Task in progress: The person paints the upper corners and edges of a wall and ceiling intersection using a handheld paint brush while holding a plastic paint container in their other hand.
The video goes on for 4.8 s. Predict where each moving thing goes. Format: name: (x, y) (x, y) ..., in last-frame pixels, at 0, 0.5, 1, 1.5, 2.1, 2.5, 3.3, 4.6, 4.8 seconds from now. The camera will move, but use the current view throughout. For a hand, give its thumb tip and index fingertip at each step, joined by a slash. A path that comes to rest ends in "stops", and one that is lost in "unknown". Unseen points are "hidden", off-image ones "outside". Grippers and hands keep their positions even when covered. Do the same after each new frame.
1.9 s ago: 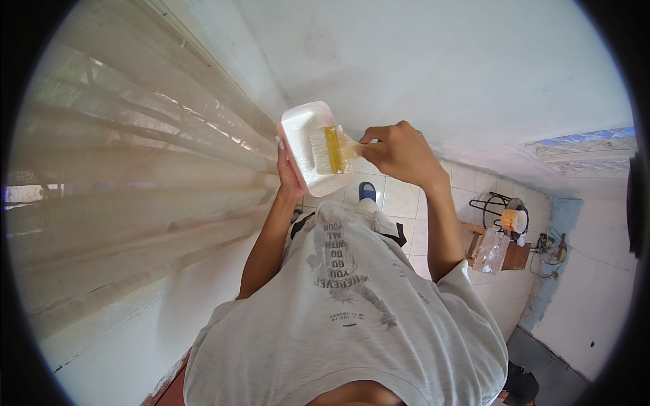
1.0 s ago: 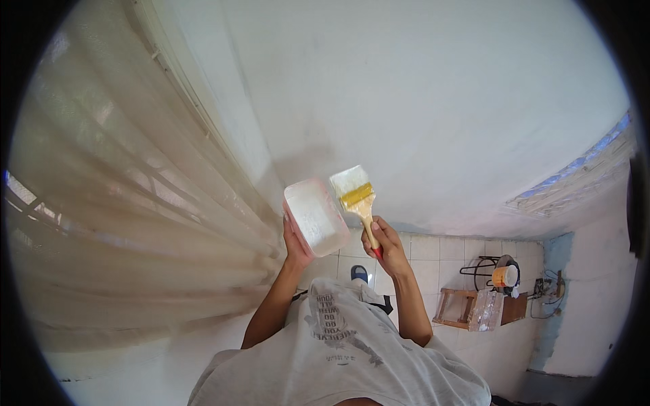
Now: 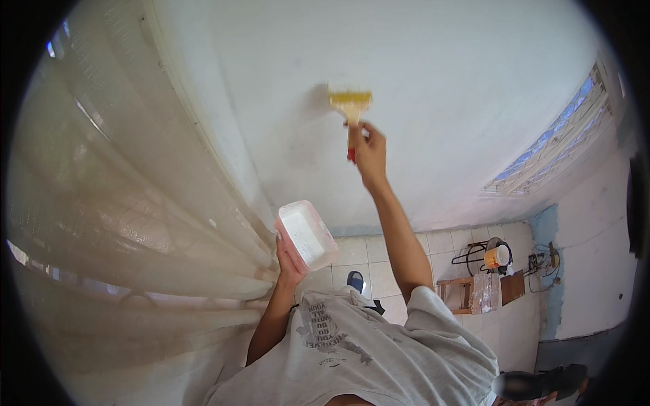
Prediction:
pink plastic paint container: (307, 236) (309, 236) (296, 242) (295, 245) (300, 244) (300, 246) (300, 245) (363, 228) (356, 224)
paint brush with yellow band: (350, 103) (341, 147) (305, 73) (295, 113) (296, 133) outside (328, 181) (398, 224) (397, 221)
left hand: (278, 232)/(296, 220) (280, 233)/(300, 222) (268, 240)/(290, 223) (267, 241)/(291, 224) (271, 239)/(298, 223) (272, 240)/(298, 223) (273, 240)/(291, 228) (348, 216)/(363, 217) (340, 214)/(356, 211)
right hand: (352, 122)/(343, 130) (340, 160)/(335, 167) (298, 98)/(294, 105) (288, 126)/(282, 133) (293, 137)/(287, 142) (326, 5)/(315, 12) (337, 202)/(328, 204) (418, 229)/(411, 225) (417, 224)/(413, 222)

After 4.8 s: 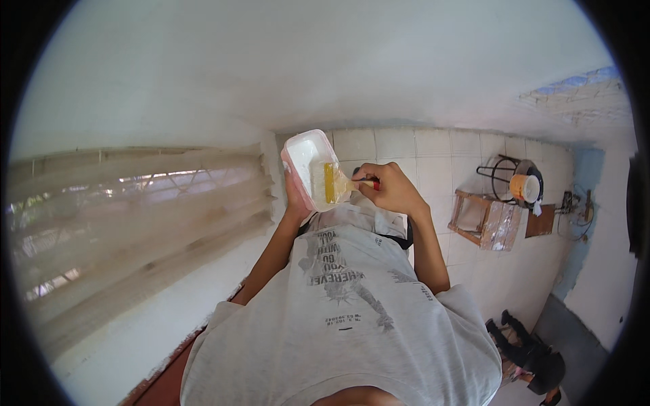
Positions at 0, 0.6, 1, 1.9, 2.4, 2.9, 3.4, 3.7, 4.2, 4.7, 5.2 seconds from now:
pink plastic paint container: (309, 170) (303, 227) (320, 249) (346, 239) (373, 243) (398, 244) (400, 240) (406, 242) (404, 245) (405, 244) (400, 242)
paint brush with yellow band: (332, 183) (300, 252) (312, 271) (359, 264) (414, 276) (417, 270) (415, 268) (420, 266) (424, 266) (421, 268) (431, 266)
left hand: (286, 164)/(312, 151) (279, 219)/(305, 207) (293, 236)/(321, 228) (323, 231)/(351, 222) (349, 236)/(373, 222) (379, 235)/(401, 228) (381, 233)/(403, 226) (387, 234)/(409, 226) (391, 235)/(410, 228) (386, 234)/(407, 227) (382, 235)/(406, 223)
right hand: (362, 185)/(358, 181) (322, 256)/(323, 250) (334, 277)/(335, 271) (387, 267)/(384, 264) (441, 283)/(442, 278) (438, 274)/(438, 268) (437, 267)/(435, 262) (444, 265)/(442, 260) (448, 268)/(446, 264) (443, 268)/(440, 263) (459, 270)/(455, 265)

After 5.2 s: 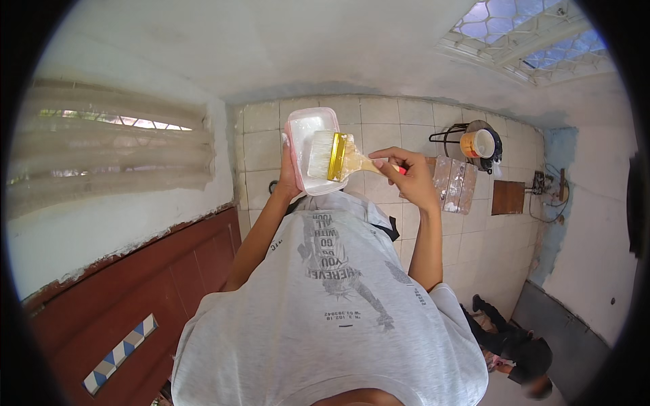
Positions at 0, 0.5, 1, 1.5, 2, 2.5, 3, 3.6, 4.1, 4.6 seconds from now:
pink plastic paint container: (313, 150) (317, 133) (343, 133) (368, 146) (355, 149) (350, 137) (348, 144) (347, 141) (340, 139) (346, 131)
paint brush with yellow band: (339, 157) (354, 160) (414, 141) (420, 127) (408, 102) (405, 83) (404, 97) (413, 89) (398, 102) (406, 90)
left hand: (287, 135)/(320, 131) (289, 116)/(320, 116) (323, 114)/(342, 119) (352, 128)/(363, 133) (347, 133)/(351, 142) (344, 120)/(347, 132) (340, 126)/(342, 137) (340, 123)/(343, 132) (333, 122)/(336, 131) (341, 114)/(344, 123)
right hand: (378, 164)/(374, 160) (383, 171)/(369, 168) (416, 164)/(411, 159) (421, 133)/(417, 138) (407, 107)/(403, 110) (407, 92)/(404, 94) (404, 102)/(401, 107) (414, 97)/(410, 100) (398, 105)/(397, 111) (408, 98)/(405, 101)

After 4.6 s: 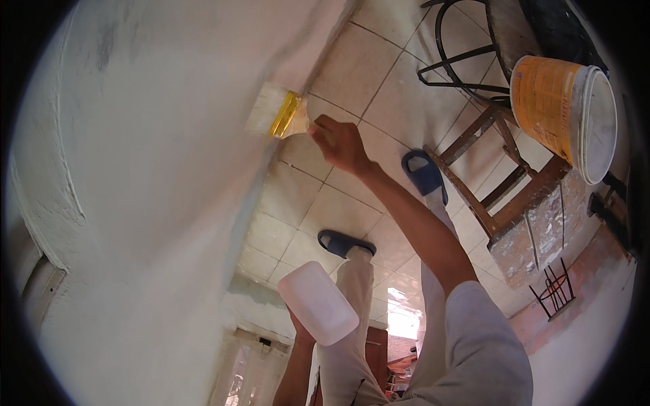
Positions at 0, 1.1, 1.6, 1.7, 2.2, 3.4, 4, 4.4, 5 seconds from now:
pink plastic paint container: (318, 302) (324, 305) (320, 300) (319, 300) (321, 295) (313, 285) (320, 297) (310, 300) (312, 297)
paint brush with yellow band: (286, 115) (327, 125) (299, 104) (301, 122) (301, 100) (318, 100) (303, 125) (293, 95) (313, 97)
left hand: (287, 299)/(305, 282) (295, 307)/(312, 289) (295, 302)/(311, 286) (294, 303)/(310, 287) (296, 300)/(311, 284) (298, 277)/(318, 258) (297, 293)/(324, 271) (289, 295)/(313, 274) (292, 293)/(312, 272)
right hand: (308, 127)/(315, 129) (343, 130)/(348, 128) (320, 113)/(323, 109) (325, 128)/(325, 124) (314, 106)/(320, 105) (327, 106)/(330, 106) (322, 135)/(324, 133) (306, 104)/(311, 104) (326, 103)/(331, 104)

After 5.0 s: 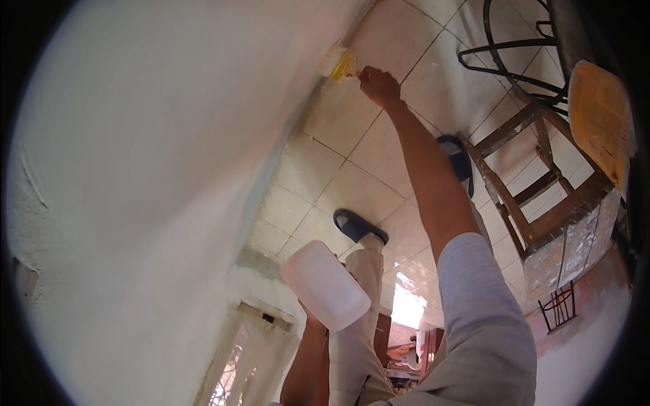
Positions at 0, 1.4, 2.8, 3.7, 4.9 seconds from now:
pink plastic paint container: (325, 285) (344, 292) (279, 273) (313, 287) (304, 298)
paint brush with yellow band: (343, 67) outside (372, 107) (329, 88) (272, 94)
left hand: (304, 279)/(328, 258) (274, 297)/(312, 250) (246, 281)/(270, 246) (279, 289)/(306, 259) (266, 304)/(296, 278)
right hand: (357, 74)/(363, 76) outside (397, 125)/(402, 121) (347, 102)/(354, 102) (308, 116)/(316, 111)

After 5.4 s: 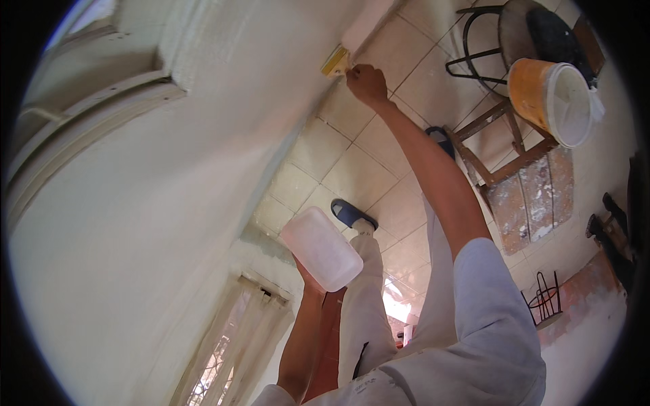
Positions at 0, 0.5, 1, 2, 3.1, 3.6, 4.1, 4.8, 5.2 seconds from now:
pink plastic paint container: (321, 249) (327, 242) (325, 248) (346, 244) (329, 241) (328, 212) (325, 224) (331, 236) (321, 255)
paint brush with yellow band: (336, 62) (294, 77) (358, 69) (355, 83) (320, 72) (364, 71) (342, 62) (360, 77) (263, 92)
left hand: (290, 248)/(317, 230) (296, 238)/(320, 220) (296, 246)/(321, 231) (315, 241)/(340, 224) (296, 236)/(323, 222) (307, 206)/(327, 192) (295, 217)/(321, 207) (296, 231)/(320, 218) (280, 249)/(307, 228)
right hand: (347, 71)/(353, 77) (331, 97)/(337, 98) (366, 74)/(372, 75) (363, 90)/(368, 94) (343, 86)/(346, 87) (371, 77)/(375, 81) (356, 75)/(358, 78) (363, 85)/(368, 89) (305, 123)/(315, 122)

